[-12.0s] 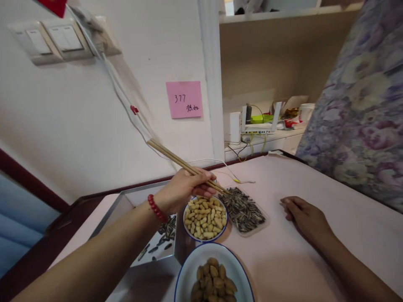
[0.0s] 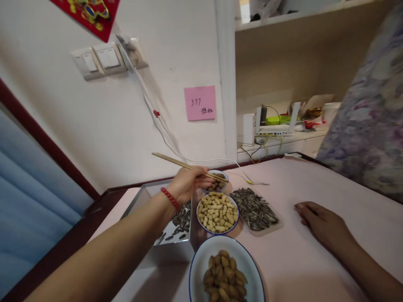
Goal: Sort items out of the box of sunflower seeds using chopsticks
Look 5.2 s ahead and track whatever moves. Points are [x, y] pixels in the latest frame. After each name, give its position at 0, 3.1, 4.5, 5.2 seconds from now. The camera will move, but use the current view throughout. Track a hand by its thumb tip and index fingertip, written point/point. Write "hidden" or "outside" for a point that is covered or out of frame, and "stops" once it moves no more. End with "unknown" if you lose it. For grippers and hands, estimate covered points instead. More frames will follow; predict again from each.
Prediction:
pair of wooden chopsticks: [190, 168] [158, 192] stops
left hand: [205, 172]/[208, 172] [169, 205]/[171, 206] stops

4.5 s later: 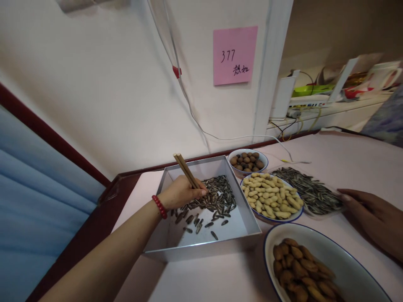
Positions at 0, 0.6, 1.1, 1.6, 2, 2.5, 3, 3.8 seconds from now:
pair of wooden chopsticks: [191, 179] [191, 176] [191, 174] [189, 172] [182, 169] [173, 154] [269, 132] [170, 155]
left hand: [207, 192]/[207, 193] [207, 191]/[206, 193] [207, 189]/[205, 191] [207, 188]/[204, 189] [204, 180]/[201, 181] [193, 160]/[199, 158] [300, 143]/[299, 146] [203, 164]/[198, 167]

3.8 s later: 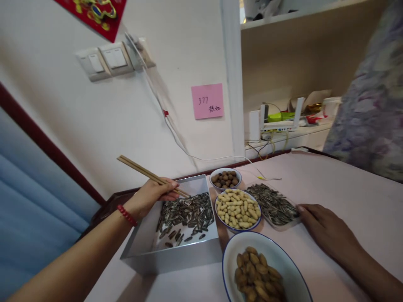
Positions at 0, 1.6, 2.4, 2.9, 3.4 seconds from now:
pair of wooden chopsticks: [154, 177] [175, 189] [175, 189] [175, 189] [169, 187]
left hand: [180, 184]/[178, 186] [188, 198]/[188, 199] [187, 198]/[187, 200] [187, 197]/[186, 199] [183, 192]/[183, 195]

